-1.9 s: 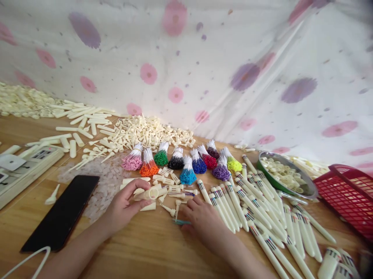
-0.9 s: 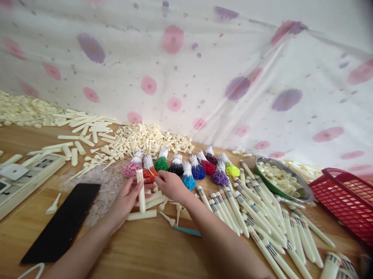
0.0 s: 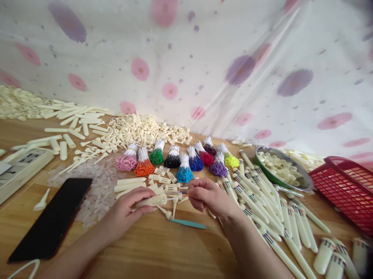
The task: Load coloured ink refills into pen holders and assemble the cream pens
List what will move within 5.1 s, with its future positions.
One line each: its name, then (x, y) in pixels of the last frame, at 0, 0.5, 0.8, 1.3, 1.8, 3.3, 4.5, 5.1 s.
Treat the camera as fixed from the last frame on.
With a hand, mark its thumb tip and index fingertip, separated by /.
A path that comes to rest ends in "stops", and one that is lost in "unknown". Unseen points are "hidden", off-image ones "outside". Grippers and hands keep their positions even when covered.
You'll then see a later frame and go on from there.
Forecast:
cream slotted pen holder: (152, 201) (153, 207) (153, 207) (152, 216) (153, 216) (155, 206) (147, 211) (149, 207)
teal tweezers: (188, 223) (188, 223) (188, 223) (188, 223) (188, 223) (188, 223) (184, 218) (171, 213)
orange ink refill: (182, 200) (171, 206) (165, 206) (156, 220) hidden hidden (149, 216) (154, 212)
left hand: (151, 205)/(155, 197) (153, 211)/(159, 201) (153, 211)/(159, 201) (150, 218)/(159, 211) (152, 221)/(160, 211) (150, 207)/(158, 198) (150, 211)/(148, 209) (149, 204)/(148, 204)
right hand: (188, 194)/(199, 202) (170, 202)/(181, 212) (171, 200)/(176, 213) (175, 222)/(163, 220) (173, 223)/(161, 220) (167, 207)/(163, 213) (188, 221)/(186, 218) (181, 213)/(172, 217)

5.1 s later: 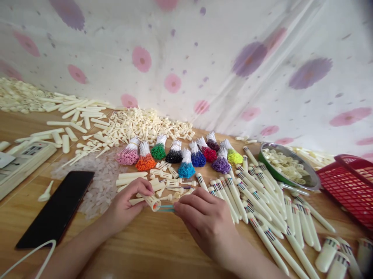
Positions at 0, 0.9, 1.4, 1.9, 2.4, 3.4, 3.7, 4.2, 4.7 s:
cream slotted pen holder: (150, 201) (150, 200) (151, 204) (151, 203) (155, 206) (152, 207) (152, 207) (155, 211) (148, 196)
teal tweezers: (171, 208) (169, 210) (170, 212) (169, 211) (175, 212) (172, 214) (172, 215) (172, 217) (193, 208)
left hand: (150, 198)/(148, 198) (149, 200)/(150, 198) (148, 199)/(150, 200) (149, 201)/(150, 199) (151, 208)/(162, 201) (153, 211)/(156, 204) (153, 211)/(157, 203) (154, 215)/(163, 205) (149, 200)/(151, 193)
right hand: (182, 209)/(173, 212) (182, 213)/(181, 224) (183, 212)/(185, 227) (182, 213)/(183, 228) (184, 219)/(190, 232) (186, 215)/(185, 230) (185, 216)/(186, 231) (181, 222)/(185, 229) (194, 209)/(194, 209)

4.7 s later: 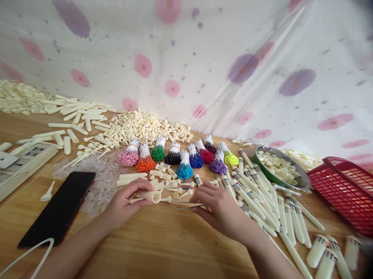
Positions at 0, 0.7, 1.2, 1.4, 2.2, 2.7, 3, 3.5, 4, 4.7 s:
cream slotted pen holder: (149, 195) (145, 184) (144, 183) (148, 176) (158, 165) (161, 185) (163, 189) stops
green ink refill: hidden hidden hidden hidden (180, 161) (199, 190) (193, 192) (191, 194) (176, 193) (169, 191)
left hand: (150, 199)/(151, 192) (147, 188)/(146, 180) (149, 186)/(146, 178) (153, 177)/(151, 171) (164, 159)/(164, 158) (161, 187)/(163, 183) (163, 190)/(166, 186) (162, 193)/(167, 187) stops
right hand: (192, 207)/(192, 207) (157, 145)/(164, 144) unknown

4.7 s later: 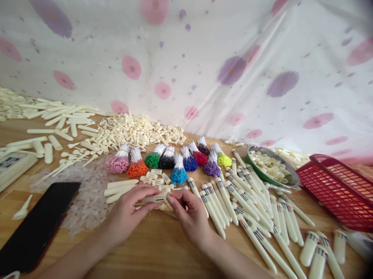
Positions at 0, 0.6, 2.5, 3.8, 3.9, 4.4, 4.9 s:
cream slotted pen holder: (154, 199) (155, 199) (151, 192) (153, 197) stops
black ink refill: hidden hidden hidden (177, 196) (176, 198) (169, 196) (169, 198)
left hand: (156, 201)/(160, 194) (156, 201)/(160, 193) (151, 195)/(150, 192) (153, 198)/(156, 194) stops

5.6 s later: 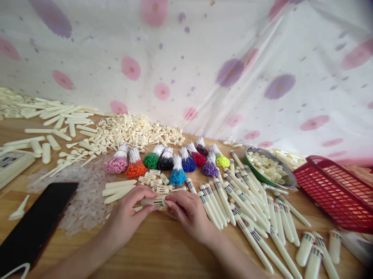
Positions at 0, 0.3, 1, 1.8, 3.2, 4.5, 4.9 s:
right hand: (169, 202)/(164, 206) (176, 204)/(164, 203) (173, 207)/(163, 209) (169, 205)/(164, 215) (178, 173)/(180, 176) (196, 211)/(204, 214) (190, 212)/(197, 214)

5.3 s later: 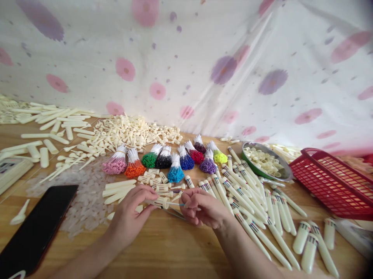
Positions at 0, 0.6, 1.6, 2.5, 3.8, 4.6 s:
light blue ink refill: (175, 204) (173, 205) (168, 201) (161, 202) (159, 201) (154, 197)
right hand: (188, 208)/(195, 208) (187, 208)/(193, 208) (180, 196)/(174, 198) (172, 204)/(164, 209) (168, 205)/(165, 205) (180, 162)/(185, 160)

